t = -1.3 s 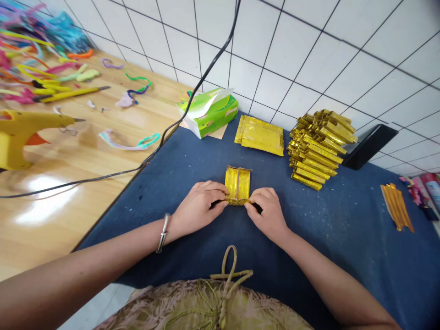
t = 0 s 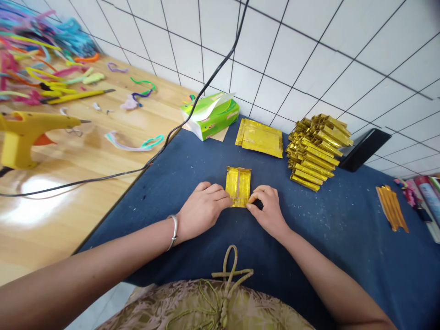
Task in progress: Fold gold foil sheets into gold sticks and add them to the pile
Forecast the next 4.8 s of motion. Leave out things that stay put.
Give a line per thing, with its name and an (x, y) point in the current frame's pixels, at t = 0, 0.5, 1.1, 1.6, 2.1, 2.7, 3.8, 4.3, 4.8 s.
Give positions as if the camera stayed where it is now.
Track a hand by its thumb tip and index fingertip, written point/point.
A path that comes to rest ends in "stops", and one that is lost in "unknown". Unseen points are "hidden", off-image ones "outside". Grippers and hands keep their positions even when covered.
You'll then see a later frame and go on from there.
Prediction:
gold foil sheet: (238, 187) (231, 190) (229, 198) stops
left hand: (224, 205)/(232, 207) (234, 228)/(240, 221) (209, 199)/(219, 195) (213, 204)/(219, 198) (214, 205)/(219, 195) (214, 203)/(222, 193) (213, 207)/(220, 198) (210, 209)/(217, 207) (209, 210)/(215, 206)
right hand: (250, 204)/(251, 203) (245, 216)/(237, 206) (246, 212)/(241, 206) (245, 213)/(241, 204) (245, 211)/(241, 195) (245, 211)/(240, 195) (246, 213)/(242, 200) (246, 219)/(244, 209) (249, 215)/(243, 208)

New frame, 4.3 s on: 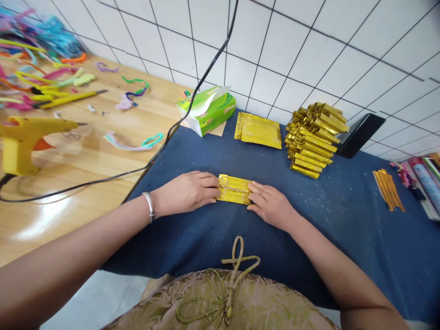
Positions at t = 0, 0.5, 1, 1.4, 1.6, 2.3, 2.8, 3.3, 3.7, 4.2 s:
left hand: (216, 200)/(222, 198) (216, 202)/(221, 197) (219, 192)/(221, 193) (217, 196)/(219, 194) (215, 197)/(218, 197) (220, 192)/(220, 194) (220, 192)/(220, 192) (216, 196)/(223, 195) (216, 196)/(220, 195) (218, 191)/(221, 191)
right hand: (251, 208)/(248, 199) (254, 204)/(248, 198) (254, 198)/(250, 200) (251, 207)/(249, 201) (253, 206)/(249, 202) (253, 197)/(250, 201) (252, 198)/(251, 199) (253, 200)/(250, 199) (253, 202)/(250, 198) (254, 195)/(250, 196)

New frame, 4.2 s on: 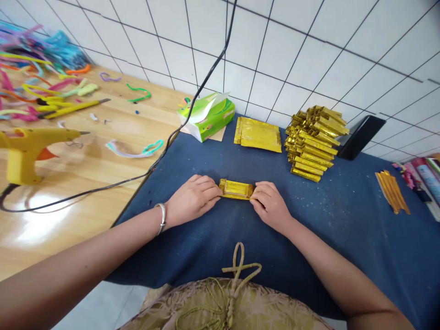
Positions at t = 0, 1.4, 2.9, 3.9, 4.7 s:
left hand: (218, 197)/(221, 197) (218, 197)/(230, 194) (222, 216)/(231, 201) (242, 188)/(251, 194) (224, 198)/(233, 192)
right hand: (254, 200)/(250, 201) (252, 197)/(247, 195) (250, 225)/(245, 208) (265, 198)/(256, 187) (258, 202)/(253, 187)

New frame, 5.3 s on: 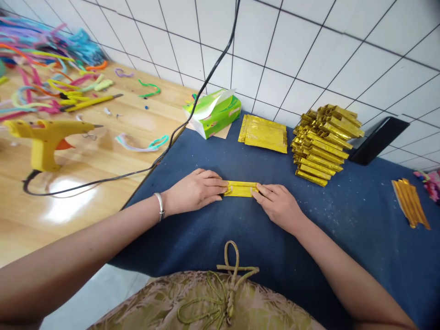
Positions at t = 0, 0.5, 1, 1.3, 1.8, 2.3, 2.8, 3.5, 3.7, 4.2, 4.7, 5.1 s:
gold foil sheet: (241, 189) (243, 190) (242, 190) (242, 190) (246, 183) (240, 183) (240, 184) (241, 184) (241, 184) (241, 185) (236, 183) (232, 187)
left hand: (221, 199)/(229, 191) (229, 193)/(231, 191) (215, 192)/(232, 192) (221, 189)/(232, 190) (232, 194)/(242, 185) (226, 196)/(233, 190) (231, 199)/(234, 198) (232, 197)/(236, 196) (233, 198)/(236, 196) (232, 199)/(237, 195) (227, 199)/(229, 200) (218, 208)/(225, 211)
right hand: (263, 202)/(253, 194) (262, 202)/(254, 191) (262, 204)/(255, 194) (265, 202)/(260, 190) (239, 203)/(244, 194) (242, 207)/(239, 203) (241, 206)/(240, 204) (242, 202)/(243, 204) (242, 203)/(243, 205) (242, 204)/(244, 205) (244, 205)/(243, 205) (243, 207)/(239, 206)

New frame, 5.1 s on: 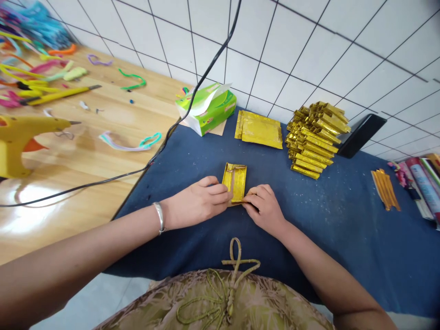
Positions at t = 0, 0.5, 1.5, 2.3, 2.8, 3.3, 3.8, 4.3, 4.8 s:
left hand: (223, 205)/(230, 208) (219, 207)/(227, 200) (216, 206)/(221, 202) (215, 205)/(227, 203) (219, 215)/(226, 213) (217, 216)/(227, 212) (220, 197)/(223, 198) (222, 190)/(220, 192) (220, 177)/(225, 179)
right hand: (246, 203)/(242, 202) (243, 210)/(238, 204) (236, 206)/(236, 210) (236, 206)/(241, 209) (239, 207)/(241, 202) (242, 226)/(234, 211) (263, 190)/(260, 182) (249, 199)/(245, 197) (262, 180)/(243, 176)

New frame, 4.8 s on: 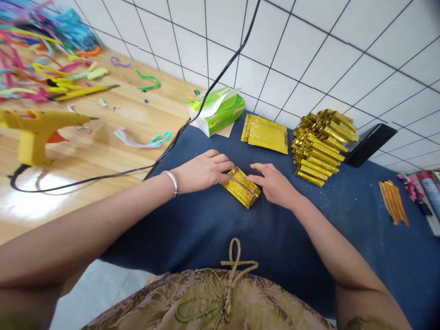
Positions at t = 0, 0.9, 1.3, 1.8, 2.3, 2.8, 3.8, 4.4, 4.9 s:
left hand: (225, 178)/(230, 180) (231, 206)/(243, 208) (231, 206)/(243, 209) (231, 207)/(245, 207) (232, 209)/(242, 211) (233, 212)/(246, 209) (219, 185)/(232, 186) (220, 187)/(229, 188) (223, 189)/(226, 186)
right hand: (266, 183)/(247, 179) (251, 211)/(247, 210) (249, 203)/(250, 206) (248, 203)/(251, 204) (247, 203)/(250, 200) (253, 203)/(258, 191) (256, 210)/(252, 203) (261, 205)/(257, 203) (257, 204)/(258, 202)

